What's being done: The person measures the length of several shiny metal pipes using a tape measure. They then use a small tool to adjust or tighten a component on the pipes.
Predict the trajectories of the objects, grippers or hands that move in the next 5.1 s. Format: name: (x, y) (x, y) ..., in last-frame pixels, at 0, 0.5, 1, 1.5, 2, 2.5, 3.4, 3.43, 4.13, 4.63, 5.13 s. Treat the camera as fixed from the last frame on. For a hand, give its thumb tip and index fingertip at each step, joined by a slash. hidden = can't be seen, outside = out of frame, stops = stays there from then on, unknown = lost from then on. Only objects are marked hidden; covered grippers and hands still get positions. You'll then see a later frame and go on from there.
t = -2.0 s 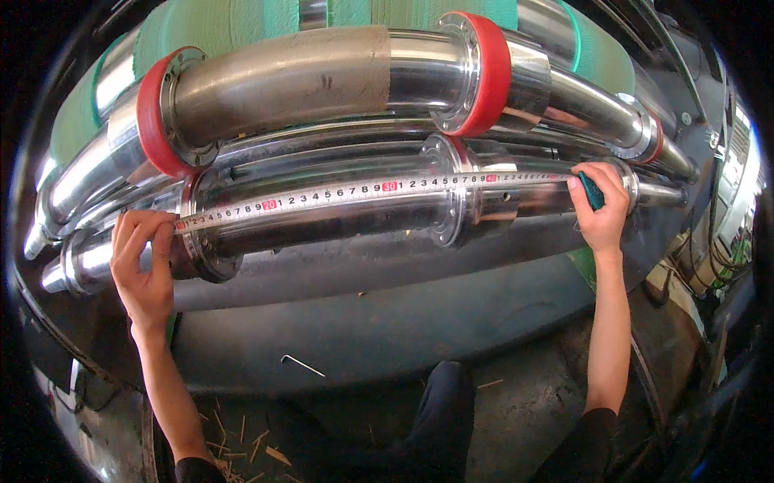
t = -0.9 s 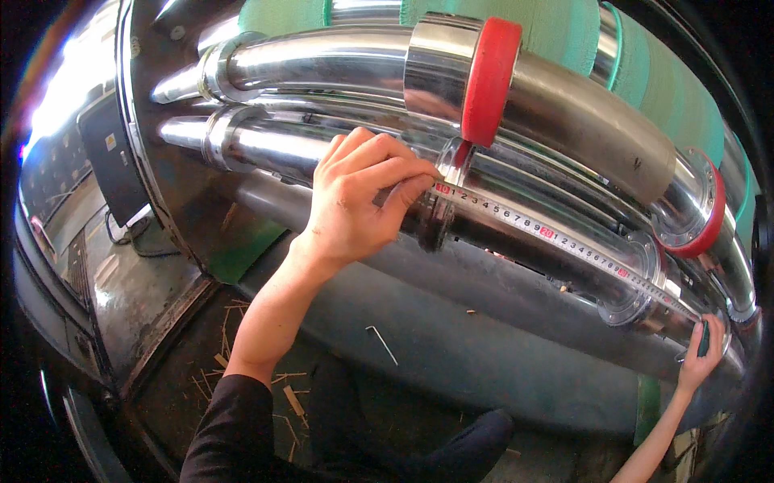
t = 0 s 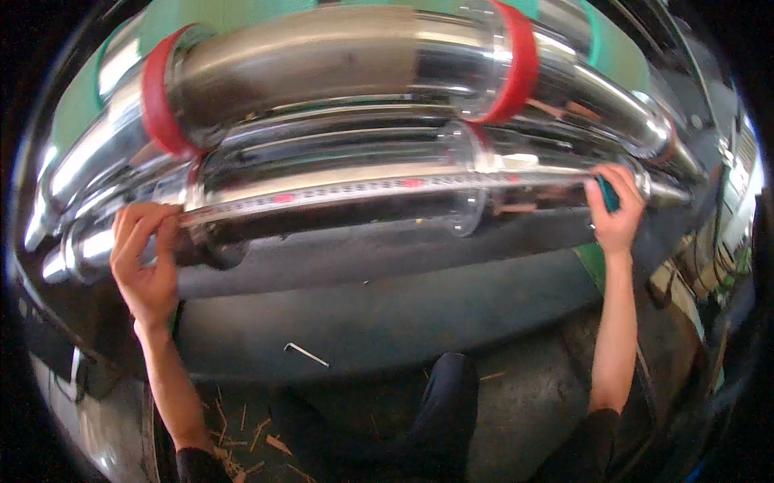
teal tape measure: (607, 193) (578, 295) (587, 292) (591, 287) (591, 281) (617, 217) (611, 188) (610, 187) (620, 188) stops
left hand: (174, 223)/(176, 215) (204, 255)/(219, 235) (208, 244)/(233, 218) (208, 246)/(230, 228) (237, 264)/(249, 241) (207, 238)/(203, 224) (201, 205)/(200, 195) (201, 204)/(199, 195) (182, 208)/(182, 199) stops
right hand: (597, 185)/(601, 175) (570, 297)/(575, 289) (580, 293)/(584, 286) (584, 286)/(588, 278) (585, 284)/(588, 275) (616, 208)/(617, 199) (611, 179)/(613, 170) (611, 179)/(613, 170) (599, 178)/(602, 172) stops

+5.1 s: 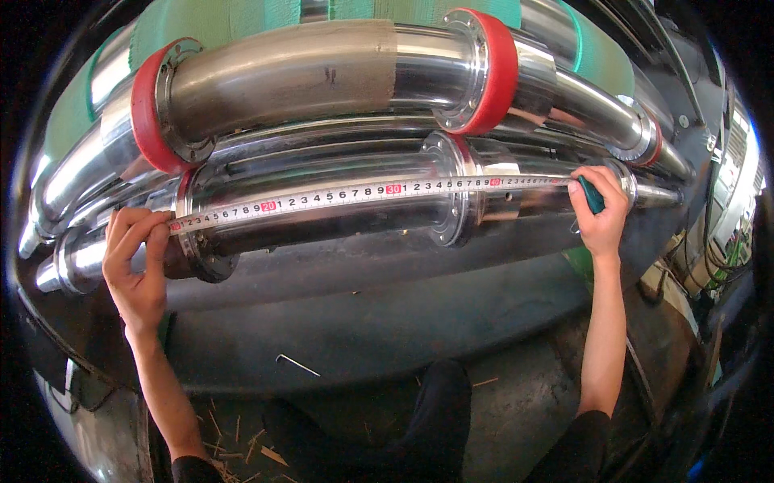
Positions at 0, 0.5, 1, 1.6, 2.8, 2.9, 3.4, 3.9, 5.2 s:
teal tape measure: (590, 194) (581, 201) (579, 198) (577, 195) (534, 340) (516, 367) hidden hidden (583, 196)
flanged steel shaft collar: (196, 229) (196, 229) (196, 229) (196, 229) (196, 229) (191, 231) (219, 225) (229, 226) (209, 227)
left hand: (158, 228)/(160, 218) (177, 225)/(176, 216) (178, 226)/(178, 215) (179, 229)/(178, 220) (207, 302)/(189, 277) (199, 286)/(210, 244) (227, 295)/(245, 246) (221, 298)/(247, 252) (179, 235)/(173, 228)
right hand: (574, 183)/(577, 174) (589, 186)/(591, 178) (589, 184)/(590, 177) (583, 186)/(585, 177) (523, 341)/(526, 335) (504, 370)/(508, 363) (456, 410)/(462, 402) (452, 410)/(459, 403) (599, 193)/(599, 183)

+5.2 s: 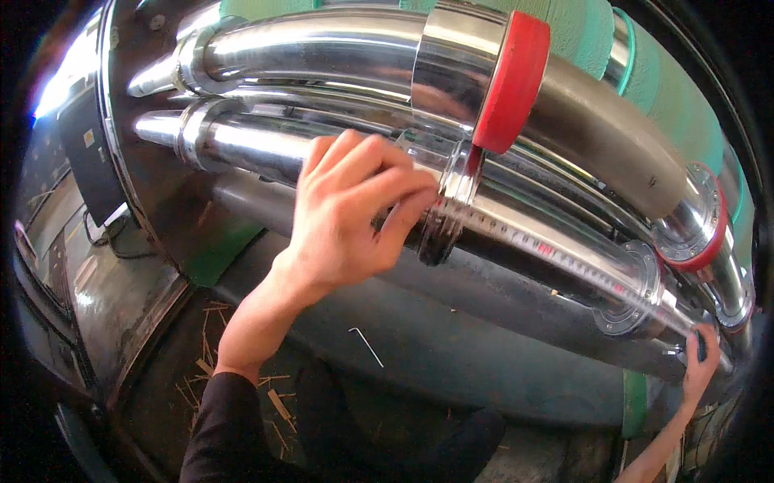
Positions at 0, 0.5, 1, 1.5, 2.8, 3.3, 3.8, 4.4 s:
teal tape measure: (701, 345) (702, 340) (701, 340) (701, 340) (526, 446) (494, 450) (464, 452) (465, 453)
flanged steel shaft collar: (435, 196) (435, 196) (435, 196) (435, 196) (435, 196) (451, 221) (451, 234) (449, 224)
left hand: (420, 196)/(425, 187) (428, 185)/(436, 179) (430, 184)/(435, 177) (430, 182)/(430, 174) (384, 270)/(375, 223) (395, 287)/(410, 224) (383, 317)/(389, 238) (373, 279)/(395, 221)
right hand: (693, 339)/(697, 331) (693, 325)/(696, 317) (694, 325)/(697, 319) (692, 330)/(697, 322) (524, 440)/(528, 438) (459, 448)/(467, 445) stops

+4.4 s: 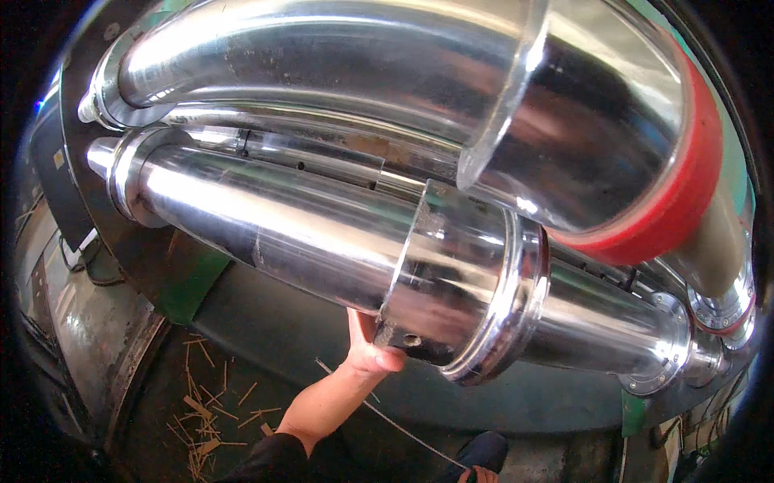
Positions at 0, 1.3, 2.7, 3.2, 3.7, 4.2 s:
teal tape measure: (472, 476) (719, 386) (718, 389) (717, 388) (574, 459) hidden
left hand: (372, 364)/(389, 268) (467, 271)/(468, 257) (409, 241)/(403, 231) (397, 242)/(395, 233) (406, 383)/(368, 315) (408, 370)/(416, 273)
right hand: (467, 472)/(476, 468) (701, 344)/(703, 338) (699, 352)/(703, 346) (696, 352)/(701, 345) (555, 464)/(559, 463) (465, 477)/(470, 473)

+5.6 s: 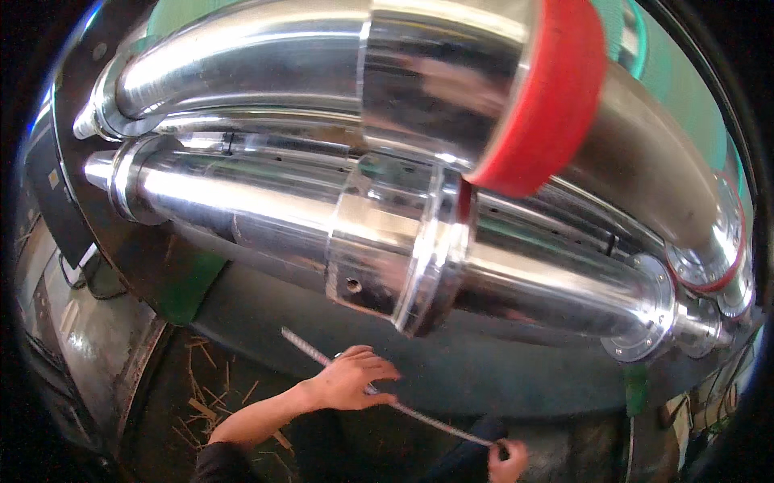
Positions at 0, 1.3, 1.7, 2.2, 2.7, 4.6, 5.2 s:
teal tape measure: (502, 452) (721, 384) (719, 382) (717, 382) (729, 384) (446, 374) (444, 377)
L-shaped hex key: (357, 374) (357, 374) (357, 374) (357, 374) (357, 374) (357, 374) (342, 361)
left hand: (391, 399)/(396, 376) (393, 235)/(392, 220) (395, 234)/(395, 218) (396, 232)/(395, 218) (344, 223)/(343, 210) unknown
right hand: (505, 440)/(510, 435) (694, 315)/(697, 308) (694, 315)/(697, 309) (693, 316)/(696, 309) (689, 316)/(694, 309) (439, 367)/(450, 369) (363, 370)/(369, 358)

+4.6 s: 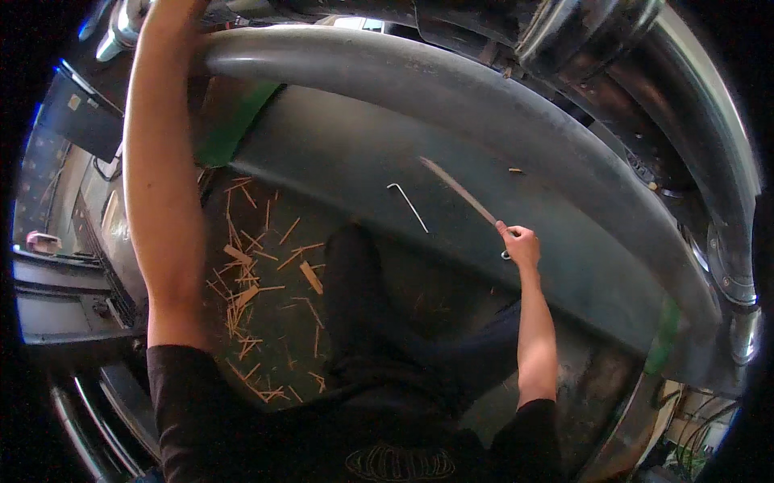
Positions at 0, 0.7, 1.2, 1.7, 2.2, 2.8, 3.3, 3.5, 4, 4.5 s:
L-shaped hex key: (411, 206) (399, 192) (446, 191) hidden hidden outside hidden hidden hidden hidden
right hand: (504, 226)/(514, 233) (421, 209)/(431, 198) (469, 210)/(473, 201) (671, 83)/(668, 18) unknown

